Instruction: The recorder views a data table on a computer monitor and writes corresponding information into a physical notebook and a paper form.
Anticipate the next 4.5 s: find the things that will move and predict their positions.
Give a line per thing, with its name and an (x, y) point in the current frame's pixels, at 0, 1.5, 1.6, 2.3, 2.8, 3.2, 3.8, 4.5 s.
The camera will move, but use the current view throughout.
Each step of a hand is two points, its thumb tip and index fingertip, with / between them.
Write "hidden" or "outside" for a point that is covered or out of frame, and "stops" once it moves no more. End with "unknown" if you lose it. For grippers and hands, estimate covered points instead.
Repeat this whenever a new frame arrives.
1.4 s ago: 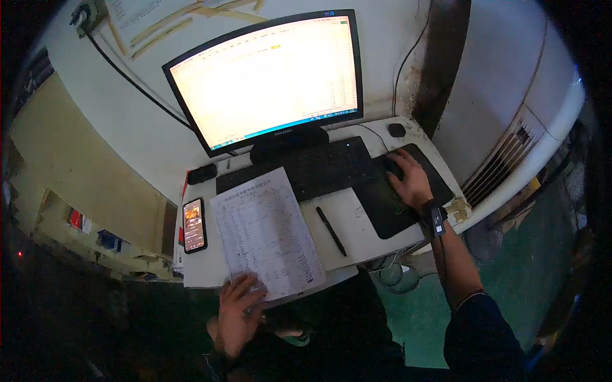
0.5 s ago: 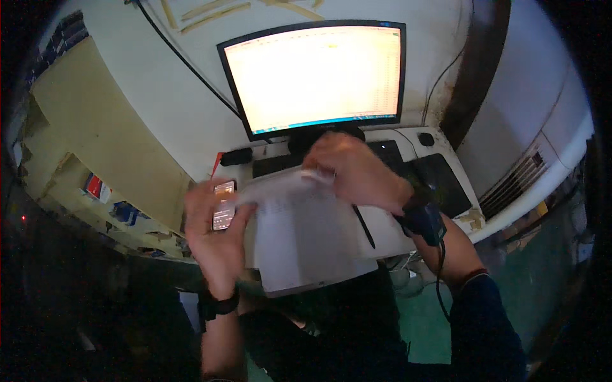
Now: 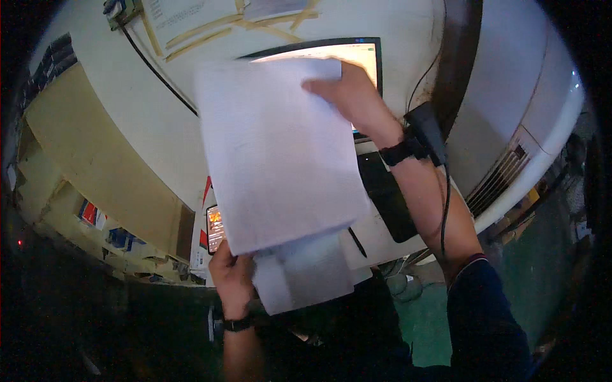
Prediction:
left hand: (253, 248)/(247, 238) (249, 239)/(252, 240) (253, 243)/(252, 246) (312, 232)/(315, 210) (317, 233)/(314, 211) stops
right hand: (306, 84)/(312, 75) (341, 216)/(340, 203) (379, 185)/(381, 175) (404, 187)/(415, 166) (409, 194)/(412, 170) (410, 192)/(414, 168) (409, 190)/(410, 169) (409, 190)/(409, 170)

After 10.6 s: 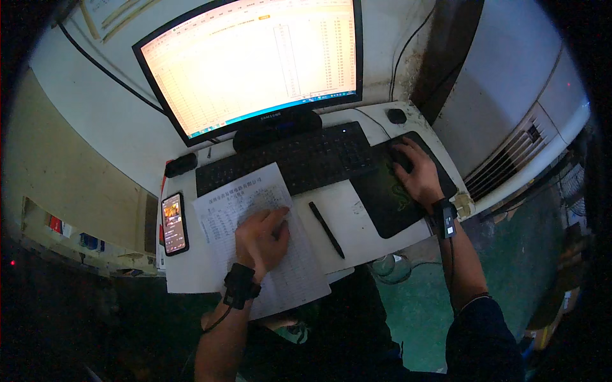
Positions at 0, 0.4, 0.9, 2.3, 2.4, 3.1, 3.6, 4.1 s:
pad of printed paper forms: (262, 240) (262, 240) (262, 240) (265, 242) (265, 241) (294, 248) stops
left hand: (283, 227)/(285, 209) (283, 226)/(286, 209) (283, 227)/(286, 210) (222, 233)/(208, 217) (223, 233)/(209, 217) (248, 239)/(240, 230) (249, 238)/(242, 238) (248, 239)/(241, 238)

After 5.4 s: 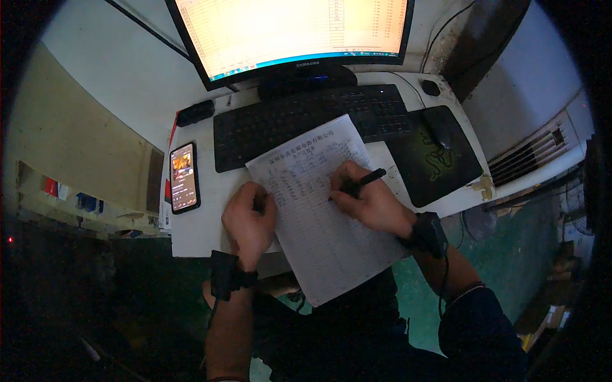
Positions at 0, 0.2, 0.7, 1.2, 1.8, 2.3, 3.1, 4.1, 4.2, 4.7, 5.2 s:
pad of printed paper forms: (322, 208) (322, 208) (322, 208) (322, 208) (322, 208) (322, 208) (322, 208) (322, 208) (322, 208) (296, 176) (275, 143)
black pen: (358, 185) (358, 184) (358, 183) (362, 179) (358, 205) (362, 198) (367, 196) (414, 204) (451, 227) hidden hidden
left hand: (268, 198)/(261, 199) (269, 198)/(261, 198) (267, 198)/(261, 197) (267, 197)/(261, 197) (267, 198)/(261, 198) (267, 198)/(260, 198) (267, 199)/(260, 198) (267, 212)/(260, 216) (268, 240)/(263, 247) (259, 224)/(252, 210) (294, 286)/(292, 285)
right hand: (336, 197)/(338, 190) (336, 196)/(338, 190) (337, 192)/(339, 187) (340, 190)/(342, 185) (335, 217)/(337, 210) (340, 210)/(343, 203) (345, 207)/(347, 200) (400, 204)/(397, 210) (431, 225)/(423, 236) (441, 204)/(431, 203) (375, 237)/(371, 234)

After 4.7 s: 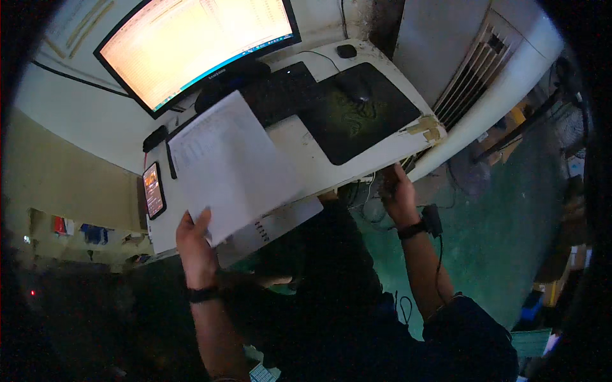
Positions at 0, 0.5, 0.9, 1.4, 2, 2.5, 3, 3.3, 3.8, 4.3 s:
pad of printed paper forms: (231, 168) (211, 145) stops
black pen: hidden hidden hidden (296, 309) (352, 179) (385, 182) (290, 159) (292, 164) (292, 171) (298, 164)
white spiral notebook: (266, 232) (266, 232) (267, 241) (236, 325) (233, 218) (261, 220) stops
left hand: (206, 214)/(203, 204) (266, 270)/(267, 270) (271, 260)/(261, 251) (272, 350)/(265, 341) (274, 281)/(278, 270) (227, 206)/(222, 191) (231, 207)/(234, 190) stops
right hand: (395, 162)/(386, 164) (337, 210)/(336, 209) (321, 233)/(320, 217) (286, 323)/(292, 321) (324, 198)/(322, 191) (358, 191)/(361, 193) (249, 178)/(249, 173) (248, 182)/(249, 176) (249, 186)/(249, 179) (253, 182)/(253, 176)

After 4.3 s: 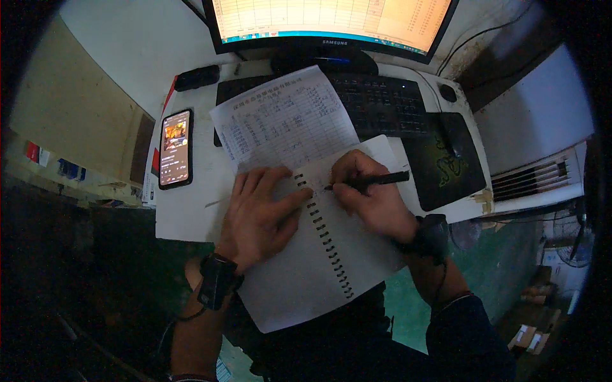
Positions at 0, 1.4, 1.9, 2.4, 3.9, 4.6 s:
black pen: (368, 181) (366, 181) (367, 181) (376, 173) (413, 152) (413, 152)
right hand: (335, 192)/(338, 184) (333, 192)/(337, 184) (335, 190)/(338, 183) (344, 181)/(349, 174) (437, 143)/(442, 120) (438, 141)/(445, 119)

